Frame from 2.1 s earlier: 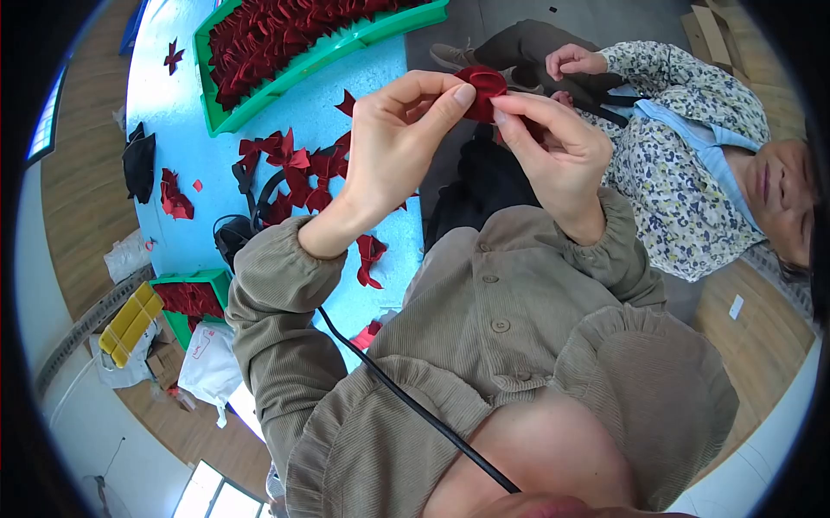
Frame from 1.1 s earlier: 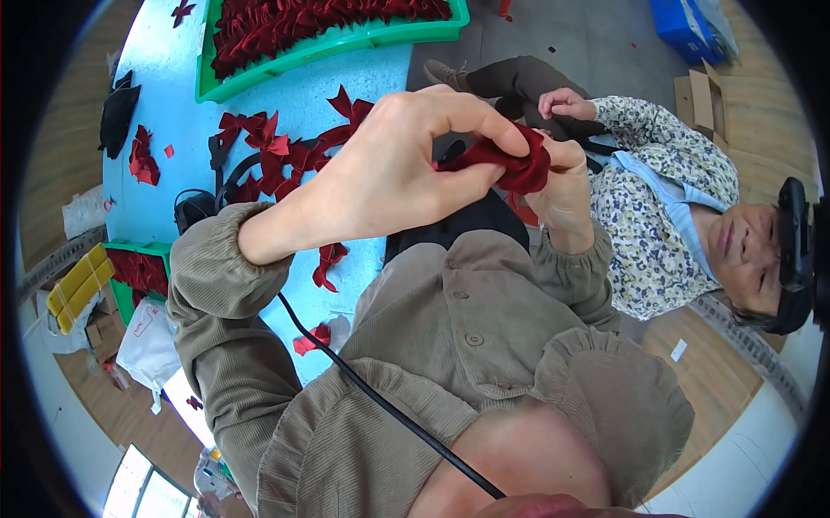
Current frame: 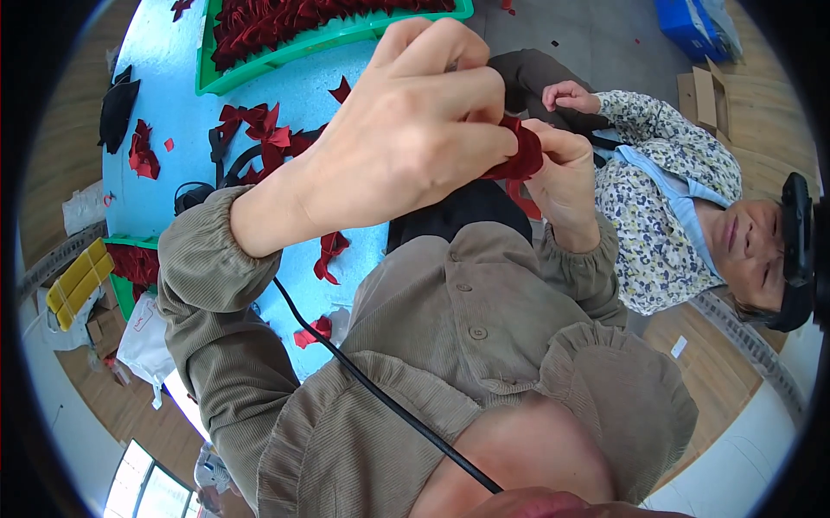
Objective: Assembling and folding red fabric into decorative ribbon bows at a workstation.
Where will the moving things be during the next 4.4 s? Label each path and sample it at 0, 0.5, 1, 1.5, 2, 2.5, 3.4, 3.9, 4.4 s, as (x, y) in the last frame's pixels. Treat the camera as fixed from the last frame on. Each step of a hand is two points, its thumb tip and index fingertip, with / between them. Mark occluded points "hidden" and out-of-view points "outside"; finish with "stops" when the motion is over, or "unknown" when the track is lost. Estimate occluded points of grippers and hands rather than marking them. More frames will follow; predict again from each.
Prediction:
red velvet ribbon bow: (520, 152) (517, 167) (502, 134) (516, 121) (514, 150) (509, 151) (516, 100) (504, 110) (513, 118)
left hand: (466, 162)/(501, 142) (468, 162)/(500, 156) (459, 204)/(510, 147) (444, 166)/(459, 124) (474, 131)/(469, 89) (475, 153)/(506, 116) (423, 136)/(432, 130) (459, 119)/(461, 92) (483, 113)/(486, 83)
right hand: (522, 156)/(507, 139) (527, 162)/(502, 136) (536, 154)/(518, 125) (545, 150)/(532, 113) (548, 174)/(531, 130) (539, 144)/(522, 118) (560, 111)/(535, 88) (540, 124)/(517, 96) (548, 138)/(528, 95)

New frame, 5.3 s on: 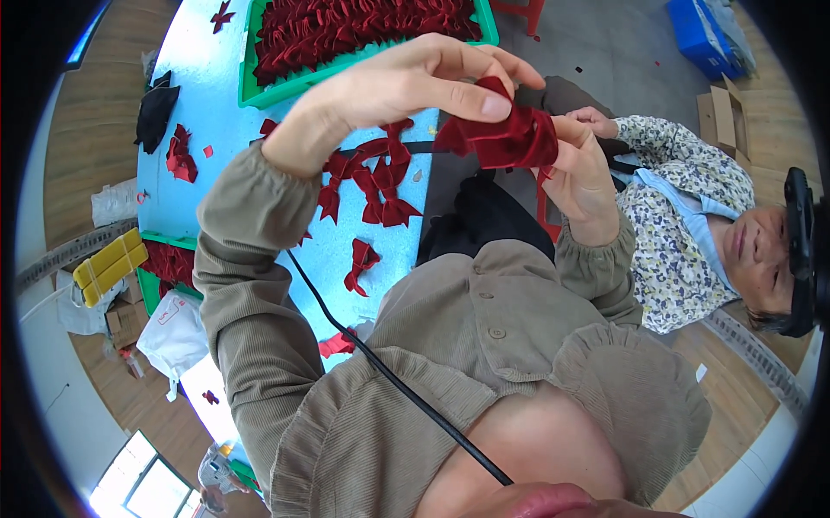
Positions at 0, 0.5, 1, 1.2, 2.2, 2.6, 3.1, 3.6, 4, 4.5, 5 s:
red velvet ribbon bow: (514, 135) (530, 118) (514, 122) (514, 120) (535, 158) (533, 191) (520, 151) (491, 134) (468, 120) (446, 115) (444, 113)
left hand: (500, 118)/(501, 120) (544, 113)/(534, 113) (512, 112)/(503, 109) (509, 109)/(493, 83) (499, 154)/(491, 153) (504, 183)/(488, 182) (499, 138)/(487, 119) (464, 126)/(467, 108) (438, 109)/(434, 103) (411, 118)/(434, 100) (428, 108)/(428, 107)
right hand: (554, 149)/(530, 117) (552, 134)/(535, 110) (527, 130)/(517, 110) (519, 129)/(510, 109) (540, 169)/(547, 158) (528, 198)/(549, 185) (540, 164)/(535, 137) (511, 141)/(508, 120) (498, 120)/(482, 108) (460, 128)/(462, 111) (460, 128)/(459, 116)

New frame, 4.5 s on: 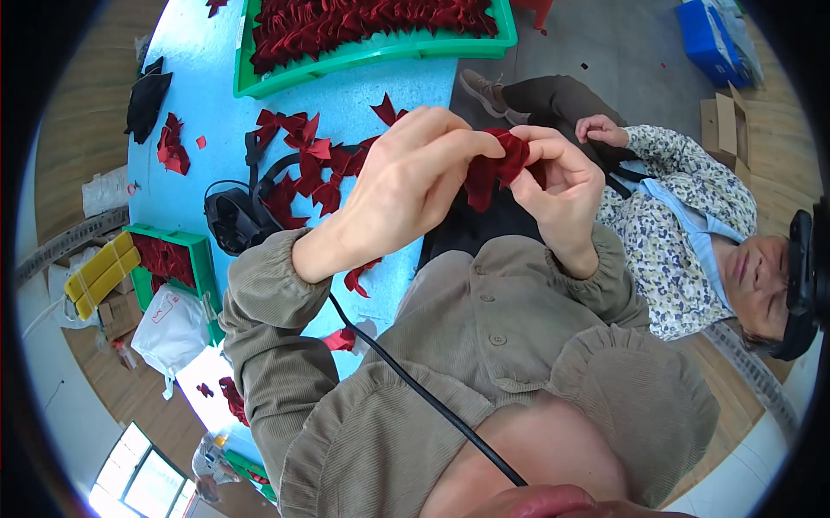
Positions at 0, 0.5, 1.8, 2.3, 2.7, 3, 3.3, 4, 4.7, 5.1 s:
red velvet ribbon bow: (499, 161) (498, 158) (460, 160) (470, 189) (457, 181) (459, 187) (448, 167) (442, 189) (452, 192) (465, 196)
left hand: (461, 162)/(492, 147) (484, 155)/(481, 150) (442, 139)/(448, 148) (459, 172)/(454, 169) (440, 169)/(437, 169) (453, 175)/(452, 175) (425, 150)/(429, 151) (429, 171)/(431, 173) (442, 175)/(445, 176) (461, 209)/(455, 195)
right hand: (511, 174)/(515, 155) (510, 174)/(513, 163) (492, 161)/(485, 156) (491, 175)/(478, 170) (500, 185)/(509, 171) (480, 197)/(490, 188) (513, 206)/(523, 190) (470, 188)/(477, 182) (482, 202)/(484, 191) (486, 190)/(489, 184)

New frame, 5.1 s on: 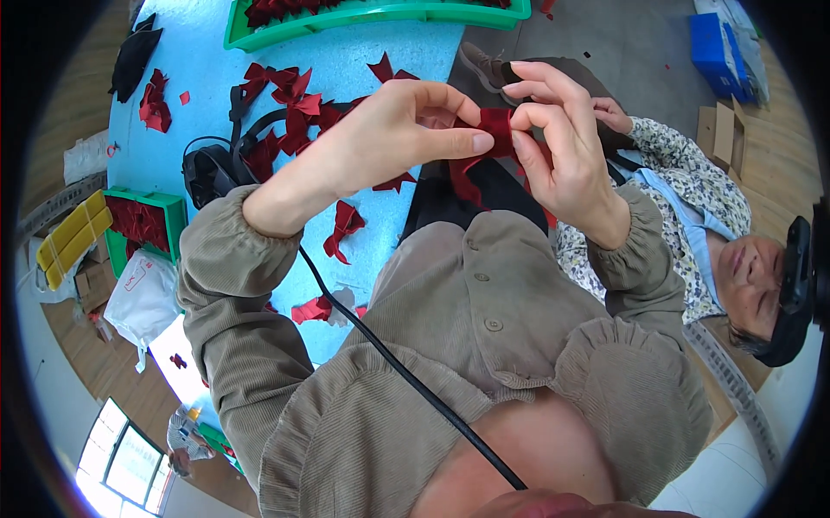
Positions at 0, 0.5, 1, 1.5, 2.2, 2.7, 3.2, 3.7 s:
red velvet ribbon bow: (493, 132) (495, 141) (500, 131) (511, 140) (544, 100) (546, 59) (542, 77) (542, 79)
left hand: (492, 142)/(480, 131) (486, 136)/(477, 139) (479, 122)/(477, 126) (485, 136)/(479, 139) (523, 107)/(507, 108) (528, 64)/(510, 66) (521, 85)/(507, 88) (506, 97)/(489, 93)
right hand: (516, 130)/(523, 121) (514, 138)/(526, 133) (549, 134)/(544, 131) (553, 142)/(533, 132) (552, 131)/(561, 99) (609, 95)/(621, 68) (567, 87)/(584, 62) (567, 81)/(573, 49)

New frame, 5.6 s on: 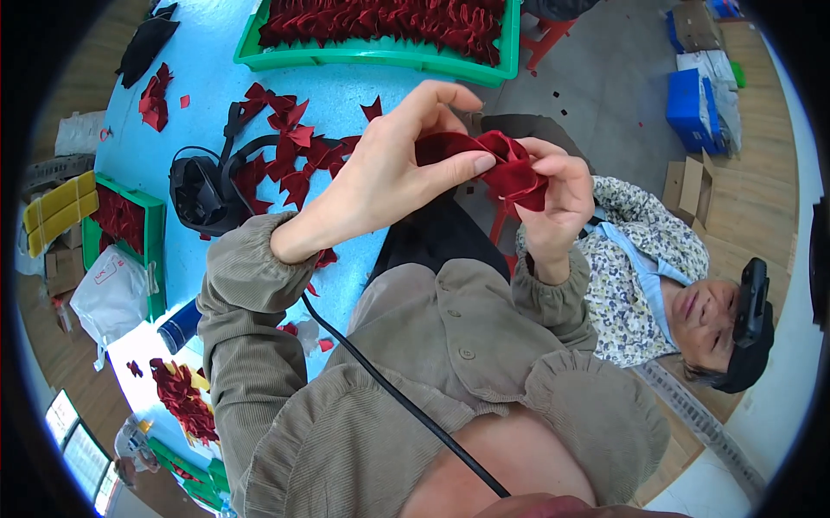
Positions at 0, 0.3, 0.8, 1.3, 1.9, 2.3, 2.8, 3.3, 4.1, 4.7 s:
red velvet ribbon bow: (508, 168) (521, 154) (507, 144) (463, 154) (442, 229) (500, 234) (494, 231) (488, 247) (484, 227) (493, 233)
left hand: (485, 160)/(477, 128) (485, 196)/(484, 169) (477, 132)/(472, 131) (219, 222)/(230, 247) (402, 218)/(401, 209) (472, 216)/(467, 216) (471, 211)/(463, 203) (464, 216)/(472, 213) (466, 237)/(453, 223) (472, 229)/(470, 221)
right hand: (509, 194)/(532, 156) (518, 175)/(555, 156) (535, 152)/(532, 122) (505, 144)/(480, 101) (465, 233)/(468, 197) (512, 239)/(514, 213) (503, 239)/(508, 200) (490, 252)/(497, 212) (494, 235)/(476, 207) (492, 244)/(510, 215)

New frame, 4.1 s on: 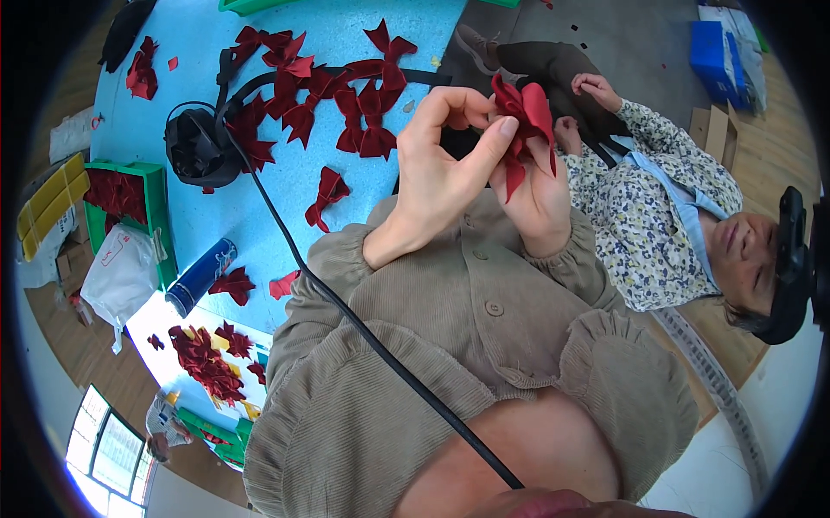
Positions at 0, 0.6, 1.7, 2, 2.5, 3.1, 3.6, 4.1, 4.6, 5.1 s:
red velvet ribbon bow: (524, 119) (537, 124) (492, 154) (435, 168) (528, 191) (419, 216) (344, 201) (281, 119) (443, 130) (462, 180)
left hand: (504, 126)/(485, 110) (512, 114)/(508, 106) (468, 136)/(487, 103) (414, 140)/(457, 116) (491, 165)/(506, 114) (384, 177)/(343, 144) (322, 180)/(302, 139) (252, 113)/(241, 88) (409, 130)/(400, 91) (435, 147)/(438, 115)
right hand: (536, 132)/(510, 101) (534, 142)/(556, 107) (479, 171)/(517, 163) (440, 177)/(460, 177) (528, 193)/(553, 184) (419, 209)/(434, 196) (362, 211)/(364, 205) (314, 142)/(301, 96) (460, 148)/(446, 85) (480, 188)/(463, 157)

